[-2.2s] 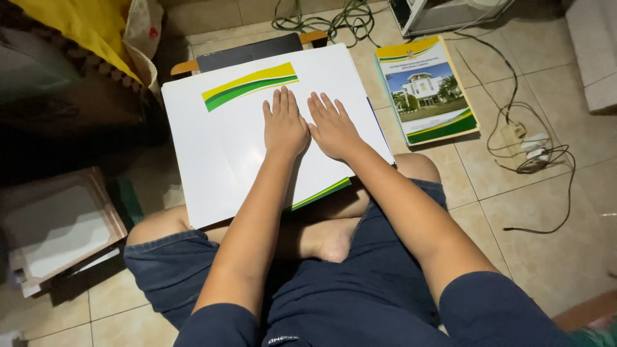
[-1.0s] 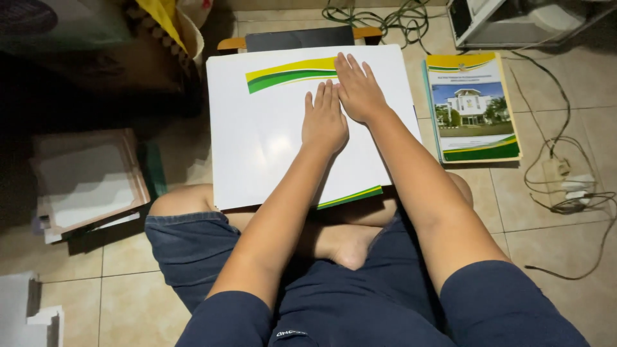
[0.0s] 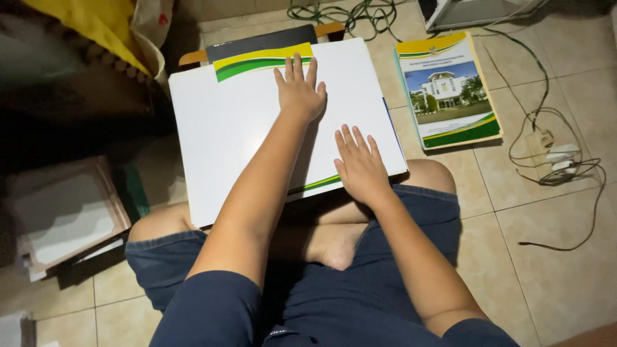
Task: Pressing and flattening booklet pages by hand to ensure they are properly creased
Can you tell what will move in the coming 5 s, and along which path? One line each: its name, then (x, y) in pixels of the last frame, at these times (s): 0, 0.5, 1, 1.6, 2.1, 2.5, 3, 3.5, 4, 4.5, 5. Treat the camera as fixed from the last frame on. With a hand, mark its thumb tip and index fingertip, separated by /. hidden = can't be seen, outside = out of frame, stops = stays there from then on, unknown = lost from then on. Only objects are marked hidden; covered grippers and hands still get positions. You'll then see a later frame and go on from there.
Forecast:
folded booklet cover with yellow-green bands and building photo: (280, 120) (280, 124) (277, 122) (280, 125) (282, 153) (293, 155) (299, 121) (331, 147) (462, 86) (443, 91) (443, 90)
left hand: (322, 83)/(313, 58) (324, 94)/(312, 70) (325, 106)/(318, 82) (316, 75)/(308, 53) (325, 149)/(320, 124) (331, 151)/(328, 126) (297, 159)/(327, 163) (334, 172)/(325, 176) (313, 150)/(307, 136) (310, 151)/(305, 137) (308, 152)/(304, 138)
right hand: (336, 160)/(337, 132) (337, 165)/(336, 136) (336, 163)/(337, 136) (335, 164)/(335, 138) (352, 190)/(361, 196) (358, 193)/(359, 186) (361, 192)/(355, 180) (388, 196)/(381, 196) (460, 146)/(468, 152) (454, 134)/(453, 139) (458, 132)/(462, 136)

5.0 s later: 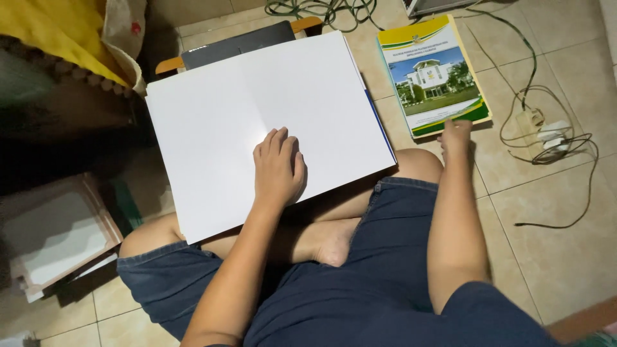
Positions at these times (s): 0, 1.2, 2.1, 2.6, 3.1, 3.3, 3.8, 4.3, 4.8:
white booklet cover sheet with yellow-green bands: (266, 131) (313, 123) (257, 137) stops
left hand: (299, 154)/(294, 141) (287, 156)/(294, 146) (298, 118)/(290, 96) (293, 115)/(288, 92) (281, 112)/(273, 88) stops
right hand: (450, 120)/(455, 124) (401, 129)/(400, 99) (319, 202)/(314, 151) (296, 162)/(303, 132) (296, 135)/(298, 108) (295, 137)/(298, 110) (294, 130)/(295, 104) (299, 151)/(303, 124) (296, 148)/(302, 120)

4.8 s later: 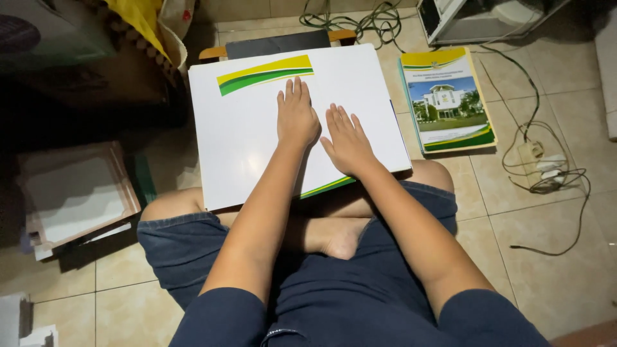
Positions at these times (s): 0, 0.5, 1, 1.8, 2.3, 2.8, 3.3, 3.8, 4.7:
left hand: (307, 106)/(304, 85) (305, 107)/(302, 85) (317, 96)/(303, 86) (325, 99)/(303, 85) (319, 95)/(301, 85) stops
right hand: (321, 138)/(328, 114) (319, 118)/(321, 94) (322, 123)/(317, 97) (308, 112)/(304, 89) (308, 108)/(307, 84) (301, 92)/(299, 68) (316, 120)/(312, 96) (304, 84)/(299, 61) (301, 81)/(299, 57)

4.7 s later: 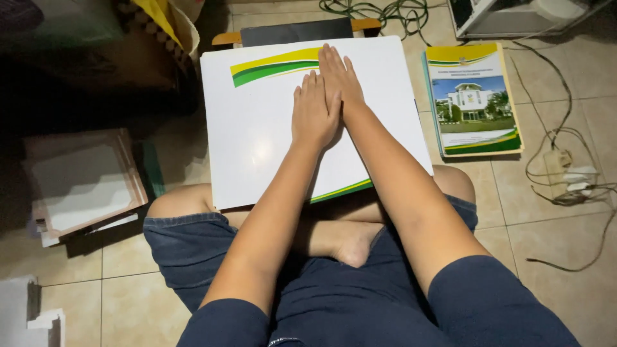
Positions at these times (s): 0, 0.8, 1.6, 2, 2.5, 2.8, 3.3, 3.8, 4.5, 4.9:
left hand: (337, 92)/(320, 75) (341, 91)/(321, 80) (339, 89)/(321, 80) (333, 88)/(314, 70) (328, 94)/(320, 80) (325, 94)/(318, 77) (323, 94)/(320, 81) (349, 120)/(344, 98) (337, 97)/(331, 75) (327, 106)/(321, 81)
right hand: (321, 76)/(320, 49) (339, 138)/(348, 111) (339, 136)/(350, 107) (315, 67)/(328, 41) (344, 165)/(354, 137) (336, 126)/(339, 97) (331, 103)/(334, 77) (348, 151)/(356, 124) (347, 149)/(356, 123) (336, 117)/(343, 92)

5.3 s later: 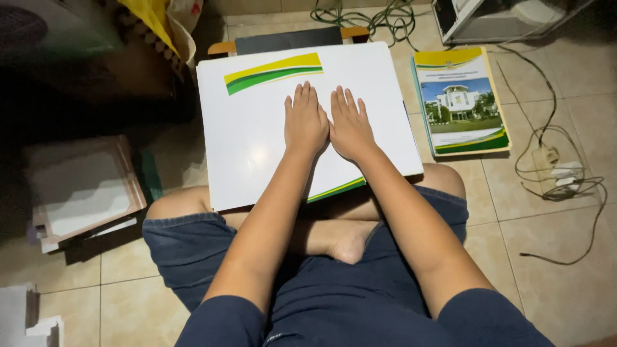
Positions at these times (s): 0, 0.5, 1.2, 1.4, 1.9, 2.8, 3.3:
left hand: (318, 105)/(312, 89) (318, 103)/(309, 86) (320, 105)/(310, 88) (321, 105)/(309, 83) (327, 109)/(316, 85) (335, 75)/(323, 52) (345, 122)/(334, 97)
right hand: (326, 117)/(333, 96) (318, 90)/(317, 65) (319, 96)/(318, 70) (314, 81)/(313, 57) (336, 147)/(344, 122) (342, 157)/(349, 129) (345, 158)/(350, 128)

